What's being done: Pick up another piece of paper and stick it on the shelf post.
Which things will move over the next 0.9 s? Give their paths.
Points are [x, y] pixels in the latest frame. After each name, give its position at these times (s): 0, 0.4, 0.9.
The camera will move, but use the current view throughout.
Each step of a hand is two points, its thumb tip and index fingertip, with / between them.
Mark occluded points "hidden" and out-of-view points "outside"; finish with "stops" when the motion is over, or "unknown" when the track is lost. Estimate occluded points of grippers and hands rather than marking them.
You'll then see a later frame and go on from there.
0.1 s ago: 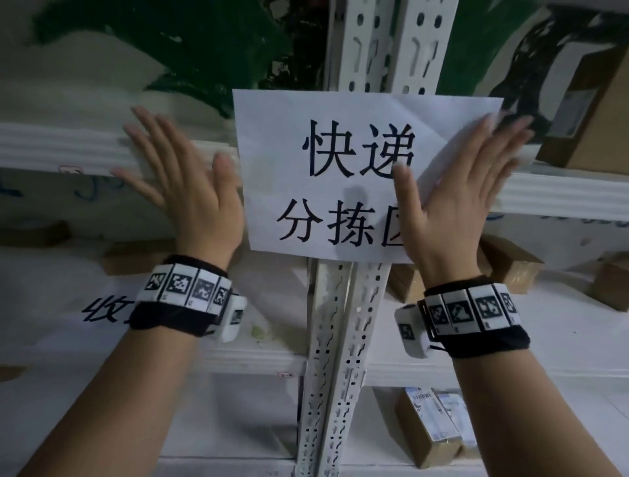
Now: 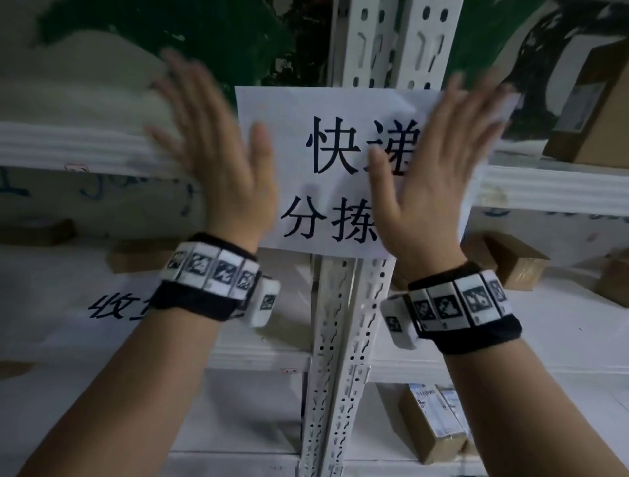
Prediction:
left hand: [263, 112]/[203, 71] [290, 145]/[214, 96] [286, 164]/[216, 105]
right hand: [380, 142]/[463, 93] [392, 171]/[486, 115] [383, 214]/[470, 156]

